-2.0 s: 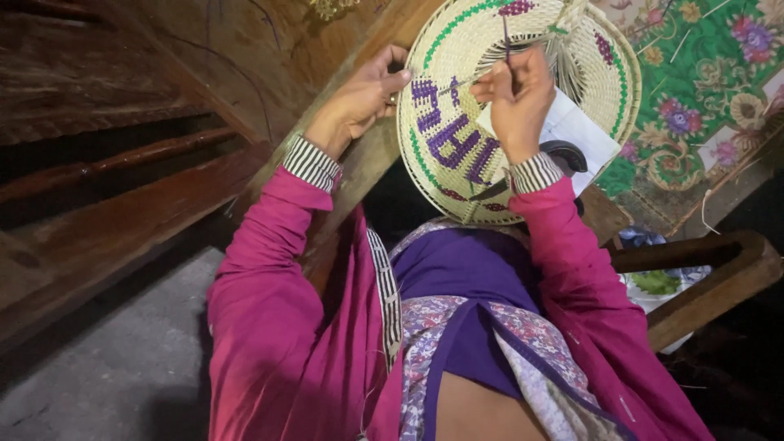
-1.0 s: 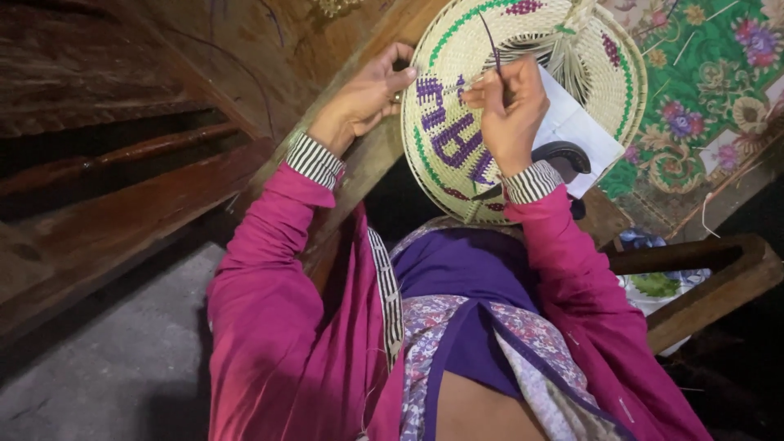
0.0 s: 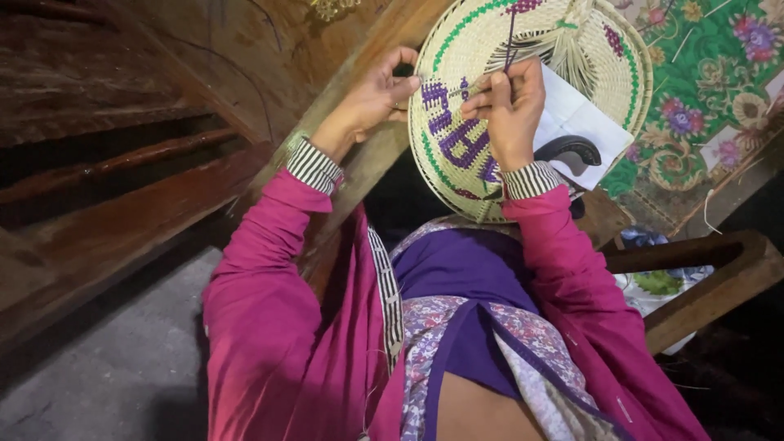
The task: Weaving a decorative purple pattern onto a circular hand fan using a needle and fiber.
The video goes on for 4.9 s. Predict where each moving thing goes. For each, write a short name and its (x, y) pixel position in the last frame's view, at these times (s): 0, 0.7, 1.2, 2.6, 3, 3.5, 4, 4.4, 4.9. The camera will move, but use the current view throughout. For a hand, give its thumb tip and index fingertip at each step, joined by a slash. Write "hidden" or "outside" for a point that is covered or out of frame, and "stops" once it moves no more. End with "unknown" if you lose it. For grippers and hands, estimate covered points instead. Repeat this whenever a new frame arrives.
round woven hand fan: (529, 98) (532, 98) (524, 95) (511, 96) (516, 95) (515, 96) (521, 98) stops
metal needle: (461, 92) (467, 86) (457, 95) (426, 112) (433, 109) (442, 106) (448, 103) (459, 94) (449, 92)
purple fiber strand: (510, 40) (510, 54) (485, 105) (435, 181) (420, 175) (445, 165) (511, 126) (506, 84) (527, 32)
left hand: (421, 82)/(421, 71) (423, 82)/(422, 71) (421, 112)/(422, 78) (421, 113)/(419, 82) (422, 112)/(417, 84) (423, 112)/(416, 84) (434, 108)/(417, 69) (427, 100)/(429, 86) (429, 106)/(428, 92)
right hand: (499, 70)/(501, 79) (501, 61)/(505, 71) (484, 94)/(479, 90) (434, 113)/(438, 127) (436, 110)/(439, 122) (444, 109)/(445, 121) (453, 102)/(461, 101) (491, 69)/(488, 78) (473, 76)/(486, 79)

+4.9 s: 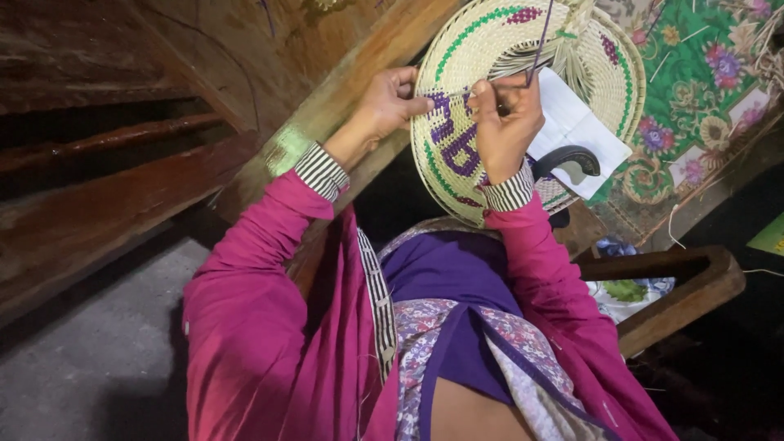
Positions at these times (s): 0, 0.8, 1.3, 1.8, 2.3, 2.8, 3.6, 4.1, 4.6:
purple fiber strand: (541, 40) (546, 38) (533, 39) (539, 24) (530, 79) (527, 39) (468, 85) (502, 84) (523, 37)
left hand: (433, 107)/(433, 92) (428, 100)/(443, 84) (428, 100)/(444, 85) (428, 102)/(444, 89) (421, 93)/(433, 83) stops
right hand: (484, 80)/(496, 84) (480, 77)/(494, 83) (477, 77)/(486, 83) (472, 77)/(485, 84) (496, 86)/(500, 91) (490, 71)/(494, 65) (490, 80)/(484, 75) (492, 84)/(495, 88) (489, 66)/(494, 60)

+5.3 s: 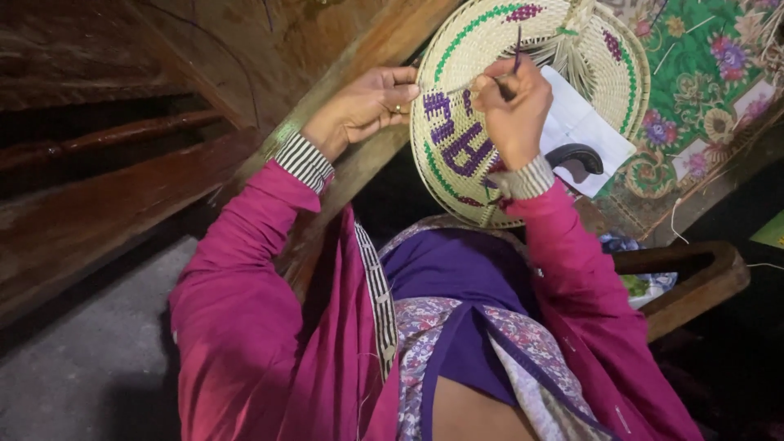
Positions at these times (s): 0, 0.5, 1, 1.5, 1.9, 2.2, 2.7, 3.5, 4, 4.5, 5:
metal needle: (457, 89) (452, 93) (451, 90) (447, 89) (441, 89) (437, 92) (404, 104) (393, 116) (360, 121) (384, 116) hidden
purple fiber strand: (517, 49) (508, 59) (517, 46) (504, 69) (487, 62) (475, 56) (455, 48) (435, 94) (396, 115) (402, 112) (412, 107)
left hand: (422, 94)/(433, 89) (423, 94)/(435, 89) (424, 91)/(439, 84) (417, 101)/(416, 87) (419, 99)/(416, 97) (418, 103)/(418, 95) (390, 110)/(388, 91) (395, 129)/(393, 113) (346, 130)/(353, 107) (392, 124)/(395, 116) (397, 129)/(412, 106)
right hand: (491, 83)/(486, 73) (475, 84)/(476, 81) (477, 79)/(481, 76) (481, 71)/(485, 82) (465, 70)/(474, 71) (455, 79)/(472, 76) (452, 81)/(462, 79) (445, 80)/(442, 84) (427, 93)/(435, 94) (441, 90)/(439, 94) (442, 93)/(439, 95)

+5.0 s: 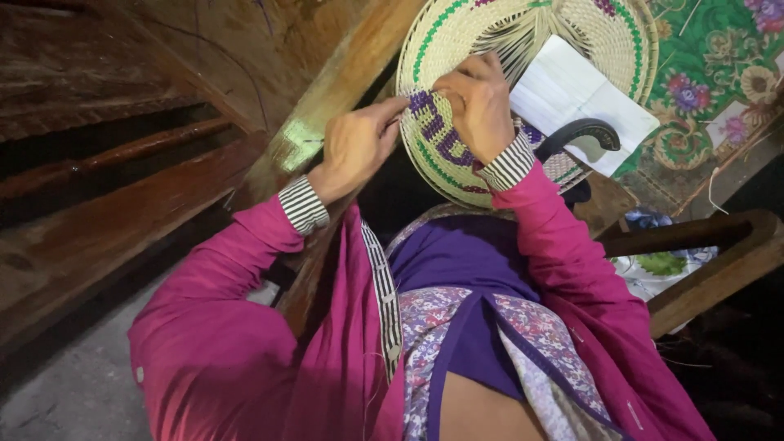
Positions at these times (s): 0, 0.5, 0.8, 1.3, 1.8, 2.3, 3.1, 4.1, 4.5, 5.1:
knife with curved black handle: (573, 131) (573, 131) (557, 142) (554, 150) (450, 153) (428, 173) stops
left hand: (396, 124)/(410, 99) (389, 130)/(423, 99) (387, 125)/(419, 96) (407, 122)/(407, 103) (406, 123)/(402, 106) (399, 121)/(405, 111) (403, 112)/(391, 108) (399, 111)/(399, 93) (399, 111)/(395, 91) (400, 109)/(410, 98)
right hand: (440, 83)/(437, 85) (460, 105)/(465, 84) (523, 161)/(553, 166) (541, 179)/(545, 163) (440, 112)/(455, 110) (440, 111)/(446, 123) (448, 110)/(449, 120) (442, 114)/(446, 122) stops

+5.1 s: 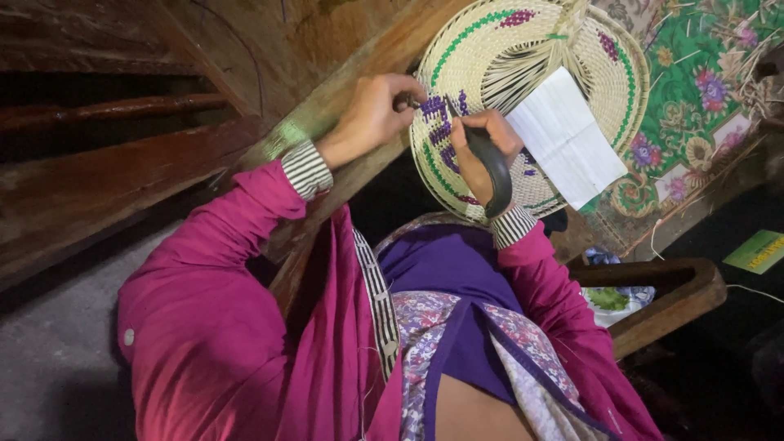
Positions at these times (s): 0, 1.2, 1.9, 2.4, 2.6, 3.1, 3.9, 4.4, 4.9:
round woven hand fan: (528, 108) (534, 109) (536, 106) (536, 106) (536, 106) (539, 112) (500, 144) stops
metal needle: hidden hidden (405, 109) (418, 114) (432, 176) hidden hidden hidden (570, 158)
purple fiber strand: (416, 105) (426, 105) (423, 105) (423, 105) hidden hidden hidden hidden (590, 143)
knife with curved black handle: (485, 152) (474, 156) (471, 154) (469, 156) (469, 156) (597, 194) (501, 197) (513, 214) (516, 243)
left hand: (414, 111)/(425, 102) (415, 110)/(420, 87) (405, 115)/(411, 114) (404, 111)/(412, 110) (425, 181)/(429, 177) (435, 103)/(428, 72) (519, 27)/(537, 18) (470, 9)/outside (561, 187)/(612, 167)
right hand: (457, 118)/(458, 127) (445, 122)/(447, 132) (443, 118)/(448, 134) (444, 121)/(448, 136) (447, 121)/(453, 129) (594, 140)/(597, 142) (523, 152)/(502, 149) (529, 178)/(513, 174) (539, 192)/(538, 179)

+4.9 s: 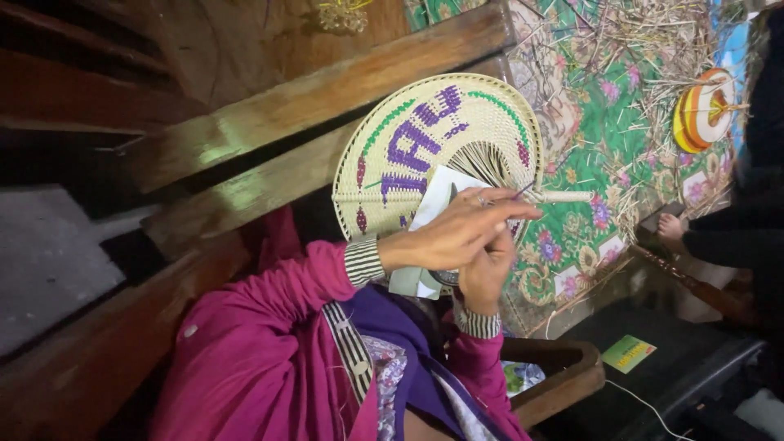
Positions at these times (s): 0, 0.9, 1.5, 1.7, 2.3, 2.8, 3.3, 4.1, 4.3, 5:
round woven hand fan: (439, 184) (447, 164) (448, 153) (450, 154) (448, 155) (449, 156) (450, 155) (447, 154) (446, 153) (454, 162)
metal needle: (505, 200) (480, 126) (437, 102) (433, 100) (426, 109) (426, 104) (421, 110) (416, 106) (416, 107) (396, 110)
purple fiber strand: (523, 190) (493, 102) (462, 88) (461, 85) (460, 99) (455, 96) (454, 100) (453, 96) (466, 113) (446, 111)
left hand: (493, 224)/(539, 211) (390, 82)/(378, 91) (373, 91)/(384, 74) (372, 93)/(386, 73) (369, 94)/(387, 72) (374, 92)/(391, 73) (374, 91)/(390, 76) (371, 94)/(389, 74) (377, 100)/(384, 67) (372, 124)/(374, 105)
right hand: (473, 227)/(474, 217) (494, 127)/(496, 128) (470, 108)/(470, 114) (472, 105)/(469, 111) (465, 116)/(465, 122) (462, 110)/(461, 117) (457, 113)/(456, 117) (456, 114)/(456, 111) (452, 114)/(460, 116) (433, 115)/(438, 124)

